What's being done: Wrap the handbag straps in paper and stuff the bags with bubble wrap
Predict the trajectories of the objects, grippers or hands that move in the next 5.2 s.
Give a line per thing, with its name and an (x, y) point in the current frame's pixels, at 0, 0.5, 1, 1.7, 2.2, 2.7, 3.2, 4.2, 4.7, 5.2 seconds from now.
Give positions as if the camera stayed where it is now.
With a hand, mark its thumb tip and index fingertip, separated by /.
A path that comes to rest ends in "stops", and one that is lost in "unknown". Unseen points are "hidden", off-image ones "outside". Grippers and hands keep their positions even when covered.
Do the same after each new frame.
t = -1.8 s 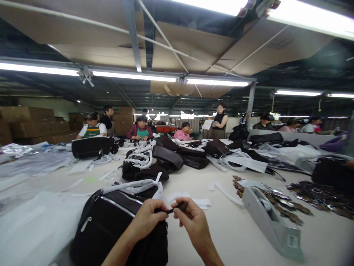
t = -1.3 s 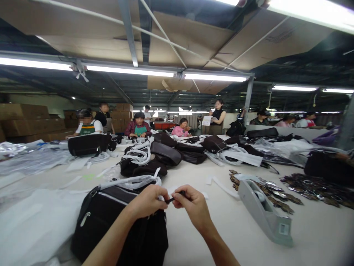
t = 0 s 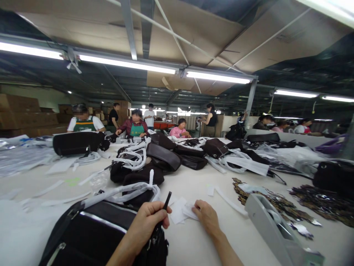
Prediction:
black handbag with paper-wrapped handles: (104, 235) (100, 234) (100, 226) (99, 229) (99, 231) (100, 230) (97, 233) (84, 246) (87, 251) outside
small white wrapping paper strip: (190, 211) (194, 199) (175, 188) (180, 188) (174, 194) (171, 189) (169, 191) (157, 219) (168, 216) (166, 224)
left hand: (169, 212)/(171, 217) (167, 214)/(171, 215) (168, 204)/(169, 214) (166, 210)/(165, 227) (166, 215)/(169, 200) (166, 210)/(167, 200) (164, 213)/(164, 202) (155, 232)/(164, 222) (163, 228)/(169, 237) (159, 244)/(168, 250)
right hand: (195, 208)/(194, 212) (196, 197)/(191, 196) (182, 187)/(175, 180) (185, 188)/(175, 187) (176, 200)/(172, 202) (189, 184)/(190, 190) (164, 197)/(161, 199) (150, 232)/(146, 231) (162, 244)/(161, 232) (163, 214)/(162, 220)

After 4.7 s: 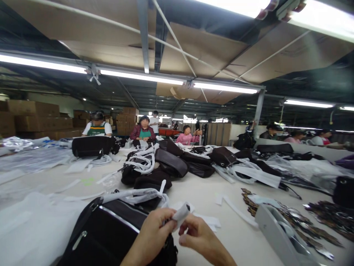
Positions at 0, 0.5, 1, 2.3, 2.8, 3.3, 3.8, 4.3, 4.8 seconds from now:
black handbag with paper-wrapped handles: (114, 235) (113, 243) (110, 252) hidden hidden outside outside stops
small white wrapping paper strip: (180, 214) (180, 218) (172, 219) hidden hidden hidden outside outside outside
left hand: (177, 222)/(182, 231) (174, 234)/(183, 240) (168, 241)/(179, 246) unknown
right hand: (176, 238)/(174, 228) (178, 209)/(175, 215) (173, 208)/(172, 216) unknown

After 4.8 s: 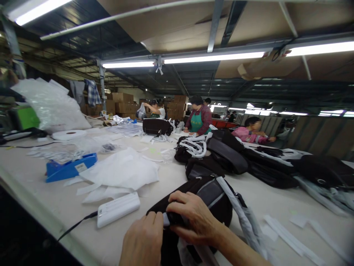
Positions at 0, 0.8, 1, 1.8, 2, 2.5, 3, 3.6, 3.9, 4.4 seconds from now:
black handbag with paper-wrapped handles: (194, 214) (197, 214) (198, 214) (198, 211) (199, 211) (202, 211) (201, 210) (198, 210) (198, 212) (195, 211)
small white wrapping paper strip: (165, 219) (165, 219) (163, 221) (165, 222) (164, 220) (163, 214) (163, 213) (162, 211) (163, 214) (163, 220)
left hand: (149, 228)/(161, 226) (166, 220)/(166, 230) (169, 225)/(167, 235) (165, 222)/(166, 231) (157, 219)/(160, 225) (163, 215)/(168, 217) (163, 219)/(162, 225) (162, 206)/(161, 222) (165, 210)/(165, 218) (161, 221)/(163, 227)
right hand: (173, 231)/(168, 218) (171, 231)/(165, 213) (174, 228)/(168, 219) (177, 228)/(166, 215) (176, 220)/(167, 217) (169, 225)/(171, 222) (165, 225)/(162, 229) (166, 204)/(165, 213) (168, 232)/(160, 205) (172, 218)/(165, 213)

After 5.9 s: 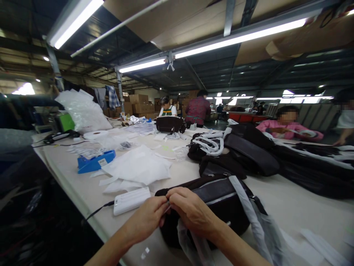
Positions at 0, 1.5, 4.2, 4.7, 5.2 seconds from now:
small white wrapping paper strip: (166, 208) (164, 212) hidden hidden (190, 221)
left hand: (173, 202)/(170, 216) (170, 211)/(168, 217) unknown

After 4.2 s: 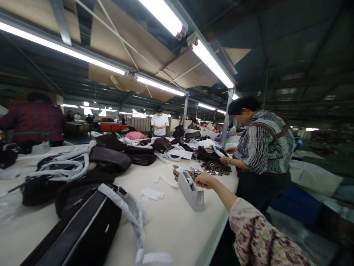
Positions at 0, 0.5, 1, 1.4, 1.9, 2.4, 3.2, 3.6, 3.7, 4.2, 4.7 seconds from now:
piece of clear tape: hidden (202, 202) outside outside outside hidden hidden hidden hidden hidden hidden
right hand: (194, 178)/(196, 179) (199, 200)/(199, 202) outside outside outside outside outside outside outside outside outside

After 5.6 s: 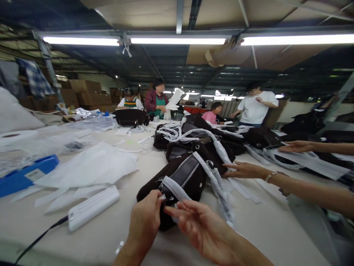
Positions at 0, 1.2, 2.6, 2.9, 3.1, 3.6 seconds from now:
black handbag with paper-wrapped handles: (174, 185) (174, 187) (170, 185) (166, 187) stops
small white wrapping paper strip: (162, 198) (162, 199) hidden hidden (146, 202) (152, 201)
left hand: (159, 197)/(162, 200) (160, 197)/(160, 205) (160, 213)/(165, 216) (159, 211)/(163, 209) (147, 202)/(151, 205) (150, 202)/(151, 204)
right hand: (177, 202)/(179, 207) (185, 219)/(182, 206) (168, 210)/(165, 218) (164, 189)/(160, 198) (168, 184)/(160, 186) (161, 213)/(162, 224)

